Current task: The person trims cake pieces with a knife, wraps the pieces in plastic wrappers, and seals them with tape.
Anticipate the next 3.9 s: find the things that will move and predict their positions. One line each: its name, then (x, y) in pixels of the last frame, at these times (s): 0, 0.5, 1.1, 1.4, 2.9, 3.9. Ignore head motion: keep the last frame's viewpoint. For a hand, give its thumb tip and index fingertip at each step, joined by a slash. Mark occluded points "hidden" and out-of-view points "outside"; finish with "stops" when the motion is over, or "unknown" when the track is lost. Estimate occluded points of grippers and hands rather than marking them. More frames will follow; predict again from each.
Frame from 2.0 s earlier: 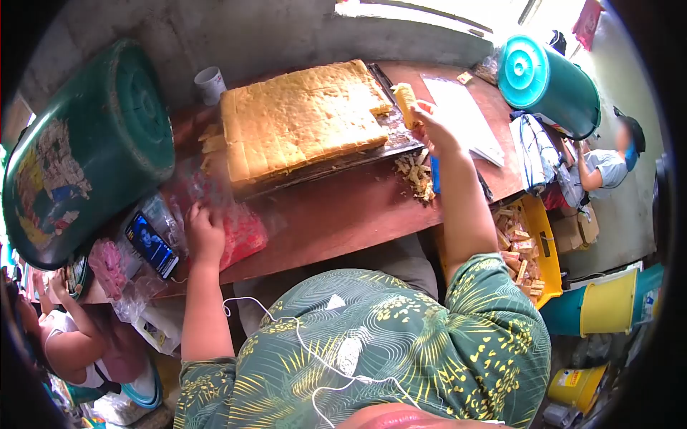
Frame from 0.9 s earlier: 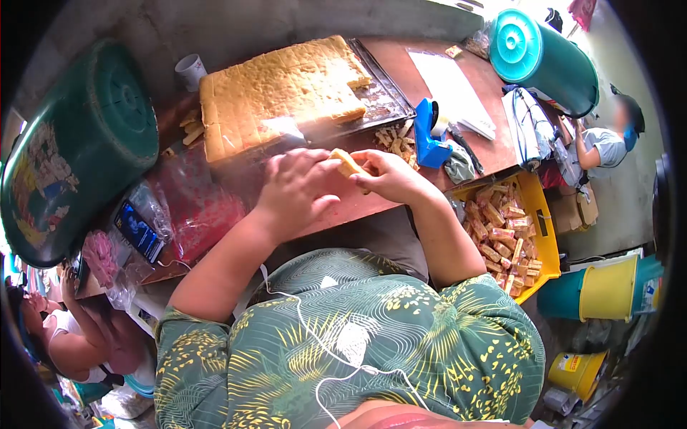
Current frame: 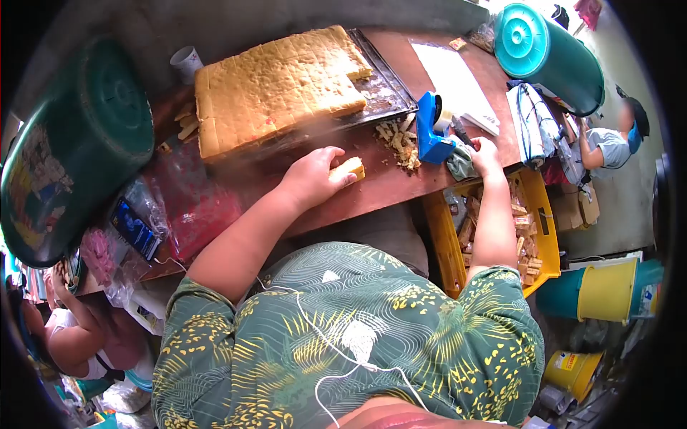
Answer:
black-handled knife: (462, 132) (474, 141) (427, 182) (387, 188) (373, 183) (367, 177)
right hand: (467, 146)/(472, 143) (472, 155)/(478, 155) (432, 195)/(436, 178) (405, 213)/(405, 189) (395, 217)/(387, 187) (388, 209)/(380, 182)

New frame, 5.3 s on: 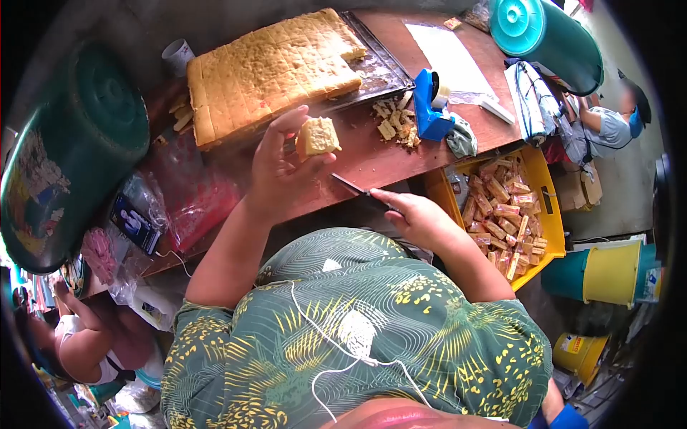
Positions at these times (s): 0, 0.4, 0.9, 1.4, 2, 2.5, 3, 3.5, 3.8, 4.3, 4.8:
yellow cake piece: (318, 137) (267, 147) (281, 164) (291, 174) (288, 170) (289, 170) (300, 166) (300, 179) (302, 178) (304, 179) (304, 185)
black-handled knife: (360, 191) (449, 132) (458, 123) (464, 116) stops
clear plastic wrapper with red print: hidden hidden hidden (284, 179) (281, 169) (290, 147) (299, 165) (300, 177) (302, 178) (304, 179) (304, 185)
left hand: (328, 158)/(301, 109) (282, 162)/(263, 126) (285, 207)/(273, 185) (294, 213)/(293, 209) (303, 219)/(299, 211) (272, 142)/(264, 140) (287, 175)/(283, 139) (278, 181)/(271, 161) (270, 183)/(274, 182) (274, 186)/(269, 182) (275, 204)/(277, 197)
right hand: (395, 210)/(381, 185) (446, 150)/(451, 125) (426, 109)/(429, 86) (304, 182)/(282, 154) (297, 181)/(281, 147) (323, 209)/(311, 200) (299, 172)/(298, 158) (314, 174)/(317, 159) (325, 159)/(325, 162) (328, 170)/(332, 160) (342, 184)/(329, 179)

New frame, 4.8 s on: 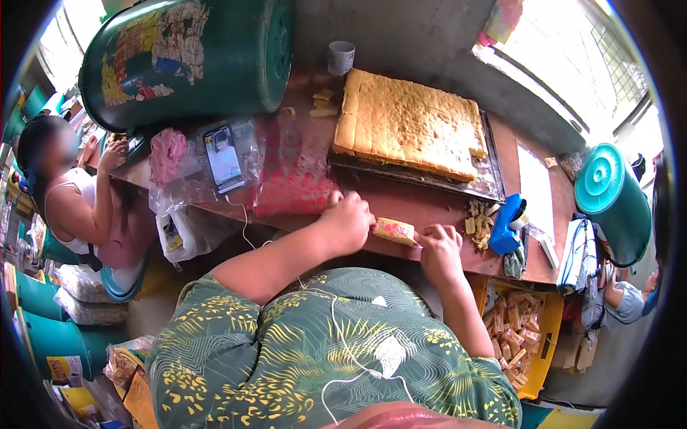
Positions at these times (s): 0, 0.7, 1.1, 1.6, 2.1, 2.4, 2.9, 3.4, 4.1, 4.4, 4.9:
yellow cake piece: (394, 231) (416, 212) (408, 232) (412, 234) (409, 234) (409, 231) (413, 242) stops
clear plastic wrapper with red print: (394, 231) (416, 212) (409, 232) (413, 234) (410, 234) (410, 231) (414, 242) stops
left hand: (364, 230)/(367, 226) (399, 213)/(402, 202) (405, 247)/(412, 213) (409, 251)/(416, 215) (405, 246)/(413, 215) (398, 238)/(413, 215) (400, 243)/(408, 224) (403, 249)/(406, 229) stops
right hand: (422, 247)/(415, 237) (412, 243)/(434, 215) (414, 256)/(418, 234) (523, 231)/(514, 236) (486, 249)/(485, 254) (404, 248)/(413, 241) (524, 234)/(521, 235) (512, 248)/(508, 255) (527, 236)/(520, 240) (526, 217)/(520, 222) (510, 249)/(504, 256)

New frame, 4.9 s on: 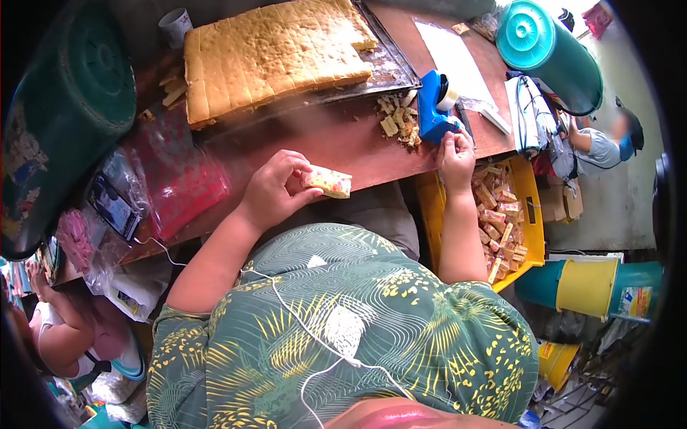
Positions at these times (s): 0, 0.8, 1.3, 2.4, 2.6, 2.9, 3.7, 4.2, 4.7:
yellow cake piece: (326, 181) (316, 181) (446, 176) hidden hidden hidden hidden hidden hidden
clear plastic wrapper with red print: (326, 181) (316, 181) (446, 176) hidden hidden hidden hidden hidden hidden
yellow cake piece: (365, 42) (365, 42) (365, 42) (358, 61) (358, 59) (373, 57) (392, 117) (357, 126) (298, 153)
clear plastic wrapper with red print: hidden hidden hidden (186, 163) (179, 165) (185, 168) (304, 154) (311, 167) (299, 175)
left hand: (319, 193)/(308, 172) (315, 196)/(304, 177) (240, 166)/(227, 154) (184, 153)/(174, 154) (182, 154)/(174, 154) (173, 151)/(170, 148) (301, 189)/(300, 170) (290, 193)/(283, 164) (286, 206)/(267, 169)
right hand: (449, 133)/(445, 143) (315, 187)/(342, 179) (452, 187)/(454, 167) (361, 80)/(357, 48) (365, 70)/(358, 44) (375, 69)/(384, 48) (412, 123)/(386, 113) (375, 130)/(350, 121) (308, 169)/(302, 132)

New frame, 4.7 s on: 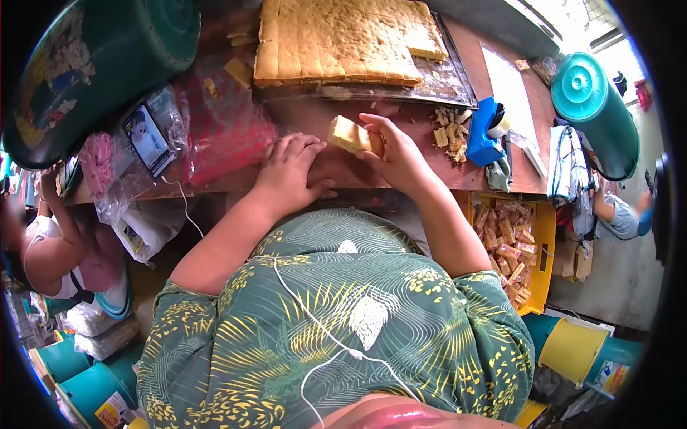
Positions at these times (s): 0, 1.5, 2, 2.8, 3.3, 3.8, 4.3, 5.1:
yellow cake piece: (354, 137) (355, 149) (356, 146) (353, 150) (354, 151) (374, 127) (368, 137) (358, 152)
clear plastic wrapper with red print: (349, 159) (368, 145) (358, 144) (354, 149) (354, 151) (374, 127) (368, 137) (358, 153)
left hand: (328, 184)/(320, 144) (351, 143)/(364, 107) (324, 133)/(328, 116) (318, 141)/(309, 140) (319, 149)/(316, 148) (341, 130)/(355, 115) unknown
right hand: (361, 154)/(364, 119) (373, 145)/(376, 128) (390, 137)/(393, 137) (392, 147)/(398, 142) (388, 151)/(387, 148) (381, 160)/(393, 128) (453, 148)/(464, 131) (495, 159)/(492, 166)

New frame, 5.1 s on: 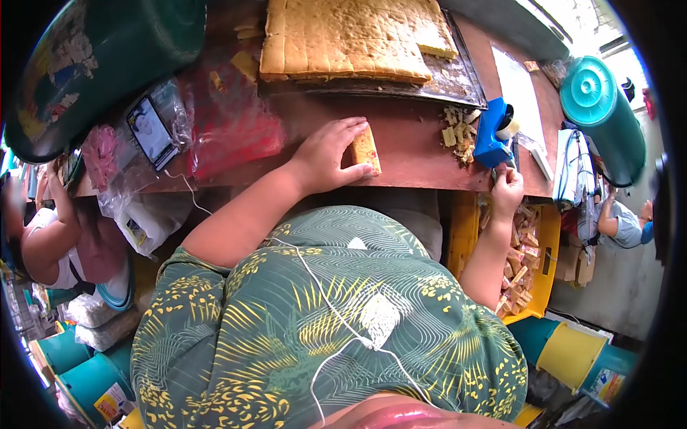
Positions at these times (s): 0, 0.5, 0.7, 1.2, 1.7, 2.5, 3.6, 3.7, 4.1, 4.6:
yellow cake piece: (365, 150) (365, 151) (365, 151) (366, 155) (379, 164) (359, 164) hidden hidden hidden hidden
clear plastic wrapper with red print: (365, 150) (365, 151) (365, 151) (366, 155) (379, 164) (359, 164) hidden hidden hidden hidden
left hand: (367, 169)/(364, 124) (366, 169)/(364, 126) (365, 166)/(364, 124) (350, 154)/(365, 128) (362, 166)/(363, 145) (368, 182)/(364, 153) (255, 112)/(243, 109) (255, 112)/(244, 107) (252, 107)/(240, 107) (248, 105)/(240, 103)
right hand: (503, 161)/(499, 168) (499, 159)/(492, 166) (485, 166)/(480, 172) (368, 154)/(377, 124) (510, 138)/(503, 145) (354, 165)/(366, 164) (451, 124)/(453, 102) (426, 94)/(430, 70) (405, 75)/(411, 41) (426, 76)/(427, 46)

